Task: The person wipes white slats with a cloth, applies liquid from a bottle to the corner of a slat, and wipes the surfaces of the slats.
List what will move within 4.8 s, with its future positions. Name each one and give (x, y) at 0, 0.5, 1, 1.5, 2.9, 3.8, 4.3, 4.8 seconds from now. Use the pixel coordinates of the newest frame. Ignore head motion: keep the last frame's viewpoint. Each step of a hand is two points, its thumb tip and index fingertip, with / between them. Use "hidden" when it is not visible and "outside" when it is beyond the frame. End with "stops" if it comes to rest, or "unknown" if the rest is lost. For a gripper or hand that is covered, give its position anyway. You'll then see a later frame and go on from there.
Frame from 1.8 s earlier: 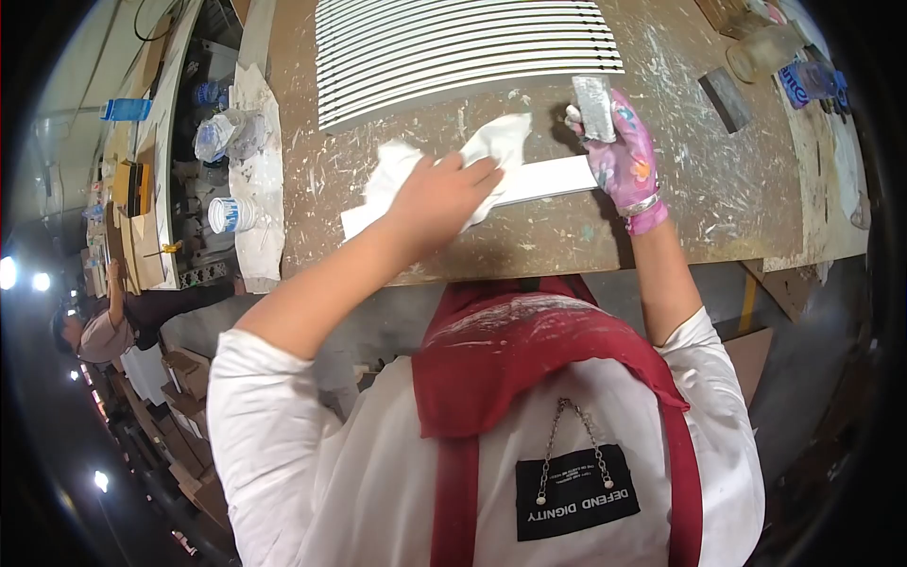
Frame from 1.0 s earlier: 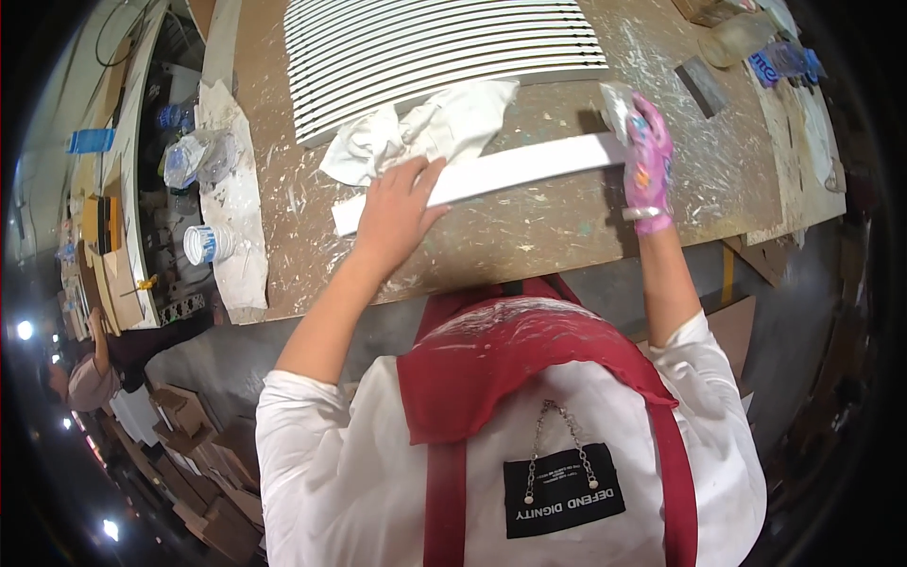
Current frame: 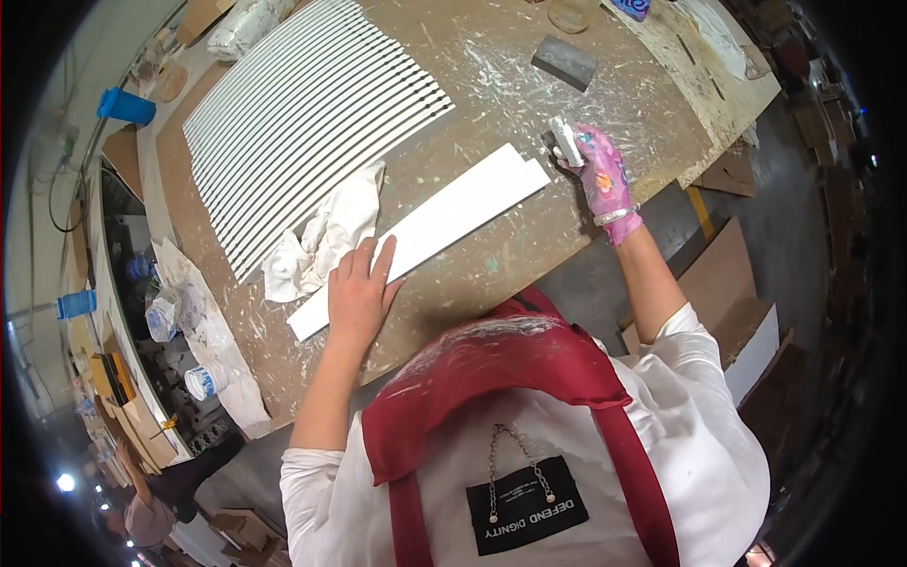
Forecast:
white cloth: (326, 234) (326, 234) (326, 234) (326, 234) (509, 150) (478, 64) stops
white slat: (414, 234) (417, 230) (413, 235) (411, 237) (385, 265) (399, 227) (433, 262) (446, 270)
white slat: (439, 245) (439, 245) (439, 245) (439, 245) (439, 245) (439, 245) (439, 245) (392, 230)
small gray sanding block: (565, 142) (545, 160) (360, 221) (253, 270) hidden (448, 119) (535, 119) (529, 131)
left hand: (398, 284)/(388, 240) (399, 271)/(380, 234) (414, 259)/(392, 226) (408, 253)/(386, 223) (527, 150)/(525, 136) (413, 260)/(390, 223) (433, 288)/(405, 252) (398, 248)/(379, 222)
right hand: (577, 136)/(572, 123) (556, 168)/(550, 145) (383, 231)/(362, 198) (267, 273)/(253, 251) (393, 252)/(376, 225) (468, 123)/(451, 107) (547, 124)/(538, 103) (538, 128)/(531, 109)

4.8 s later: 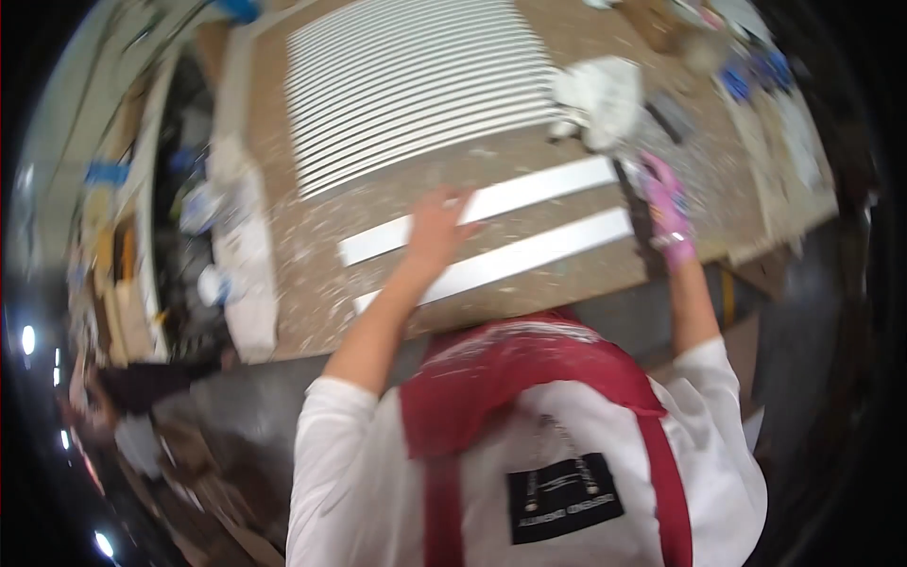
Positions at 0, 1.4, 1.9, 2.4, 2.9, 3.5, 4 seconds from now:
white slat: (479, 206) (496, 205) (498, 210) (479, 218) (487, 205) (487, 212) (490, 218)
small gray sanding block: (635, 173) (635, 159) (629, 180) (535, 156) (341, 212) (665, 197) (647, 193)
left hand: (479, 225)/(472, 192) (573, 174)/(565, 166) (598, 163)/(587, 162) (495, 231)/(489, 201) (506, 215)/(502, 192) (478, 234)/(477, 200) (469, 242)/(470, 205)
right hand: (645, 174)/(642, 154) (643, 156)/(637, 142) (645, 180)/(640, 164) (546, 162)/(538, 138) (362, 219)/(353, 204) (668, 191)/(674, 170) (654, 188)/(657, 173)

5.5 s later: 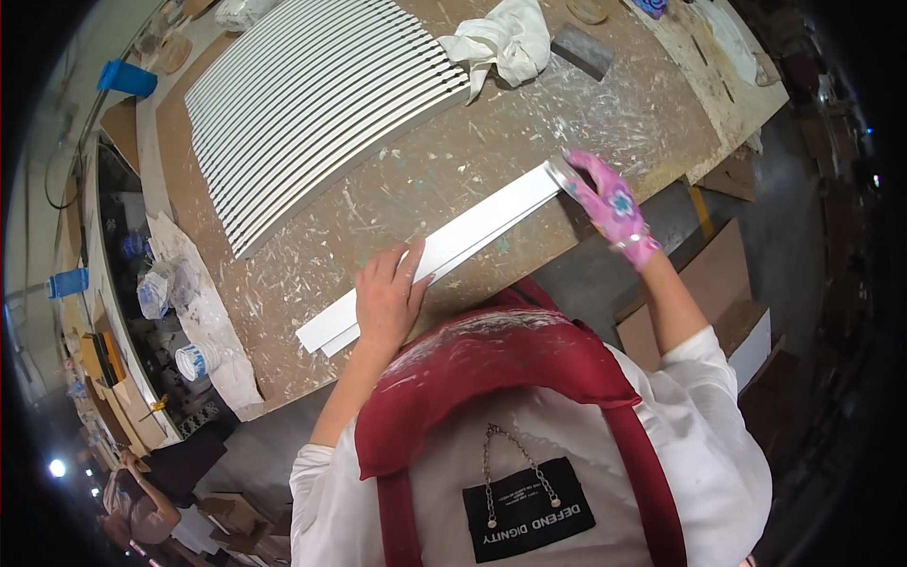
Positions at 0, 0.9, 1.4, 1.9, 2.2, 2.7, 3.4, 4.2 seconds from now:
white slat: (437, 251) (401, 265) (426, 213) (444, 206) (463, 192) (460, 194) (454, 201) (496, 179)
small gray sanding block: (563, 174) (276, 258) (372, 191) stops
left hand: (426, 279)/(419, 241) (448, 262)/(433, 236) (379, 258)/(388, 237) (400, 176)/(401, 167) (529, 119)/(520, 114) (526, 114)/(519, 117) (559, 137)/(551, 133) (552, 141)/(546, 137)
right hand: (571, 185)/(573, 157) (292, 254)/(281, 248) (530, 85)/(507, 56) (532, 134)/(518, 122) (533, 138)/(515, 120) (530, 140)/(515, 128) (558, 139)/(545, 120) (697, 47)/(693, 45)

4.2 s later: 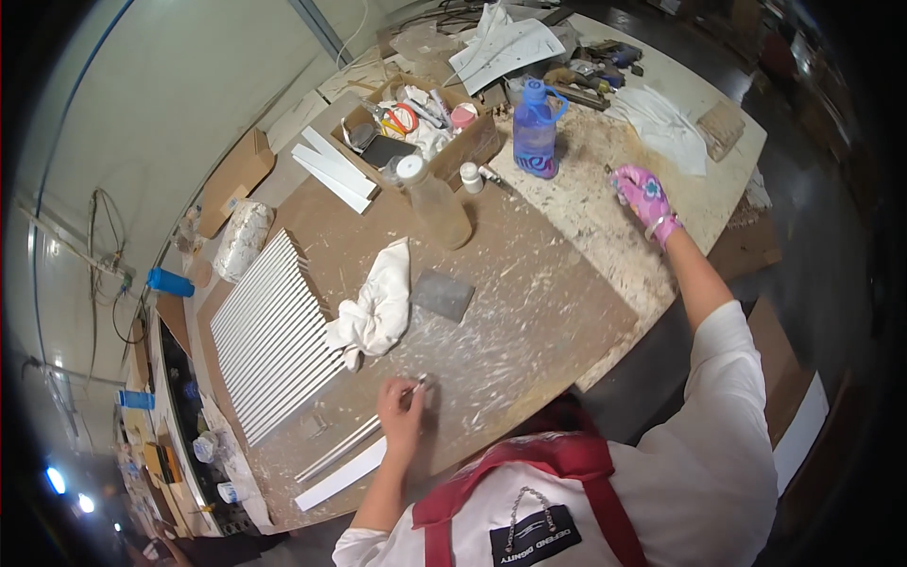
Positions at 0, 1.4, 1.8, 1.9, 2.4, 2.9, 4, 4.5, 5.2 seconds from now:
white slat: (363, 432) (358, 434) (357, 432) (358, 431) (361, 424) (375, 411) (368, 417) stops
small squeeze bottle with nozzle: hidden hidden hidden hidden hidden (500, 336) (441, 366) (434, 365) (433, 364)
left hand: (421, 390)/(414, 388) (440, 385)/(430, 383) (439, 388)/(428, 388) (439, 385)/(428, 385) (451, 365)/(438, 365) (409, 377)/(414, 378) (401, 389)/(407, 394) stops

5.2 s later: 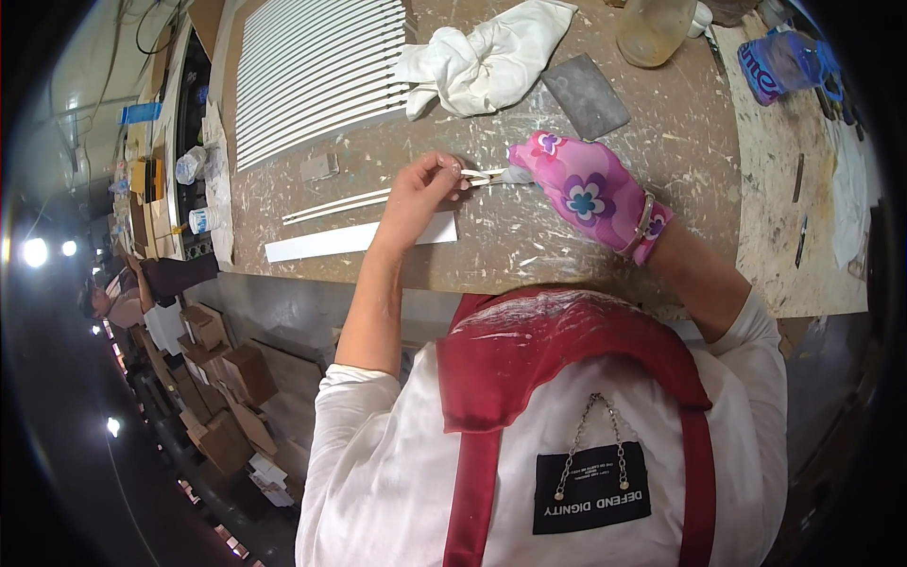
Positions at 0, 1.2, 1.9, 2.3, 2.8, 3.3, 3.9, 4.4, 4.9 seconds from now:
white slat: (397, 193) (399, 193) (404, 192) (404, 191) (410, 190) (413, 190) (417, 188) stops
small squeeze bottle with nozzle: (524, 174) (531, 172) (544, 172) (536, 172) (557, 169) (557, 173) (565, 171) stops
left hand: (457, 167)/(460, 176) (467, 168)/(465, 173) (475, 169)/(471, 174) (474, 169)/(471, 173) (490, 170)/(483, 175) (496, 171)/(490, 175) (507, 174)/(502, 174) (511, 176)/(504, 175) (498, 160)/(490, 160)
right hand: (545, 181)/(515, 153) (554, 174)/(523, 151) (562, 181)/(539, 154) (565, 184)/(530, 155) (575, 172)/(557, 151) (575, 182)/(553, 153) (588, 182)/(567, 152) (585, 185)/(564, 155) (587, 175)/(565, 152)

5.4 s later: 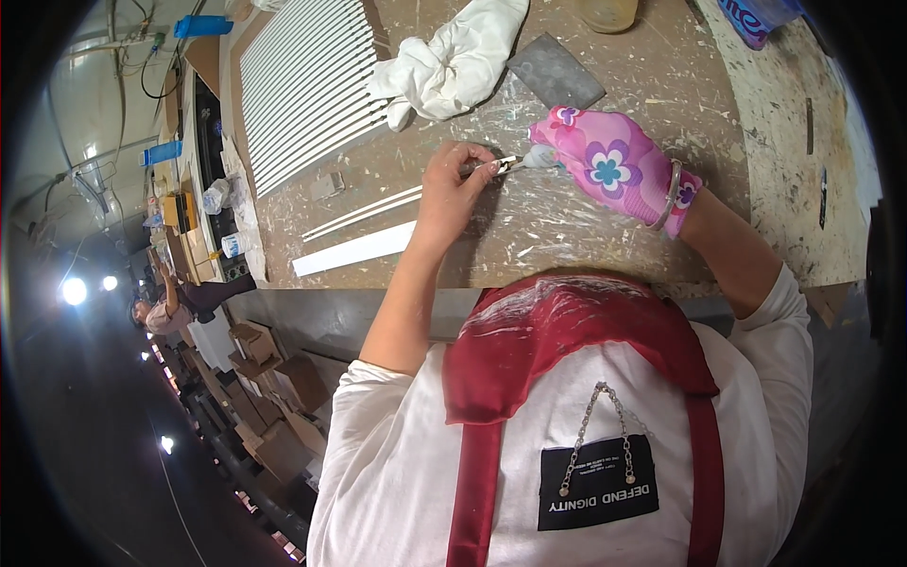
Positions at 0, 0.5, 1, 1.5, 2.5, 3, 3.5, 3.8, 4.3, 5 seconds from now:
white slat: (410, 194) (411, 193) (412, 193) (413, 193) (406, 188) (405, 185) (404, 184) (408, 183) (406, 202) (440, 249)
small squeeze bottle with nozzle: (546, 156) (542, 154) (589, 138) (605, 153) (625, 128) (667, 151) (834, 123) hidden hidden hidden
left hand: (493, 168)/(486, 160) (498, 172)/(489, 160) (501, 170)/(489, 159) (504, 171)/(490, 156) (444, 179)/(441, 159) (449, 174)/(442, 155) (478, 183)/(462, 134) (427, 204)/(407, 155) (395, 228)/(386, 189) (439, 278)/(421, 237)
right hand: (568, 156)/(543, 138) (566, 157)/(530, 134) (602, 141)/(585, 112) (616, 163)/(605, 131) (640, 137)/(623, 112) (676, 156)/(664, 128) unknown

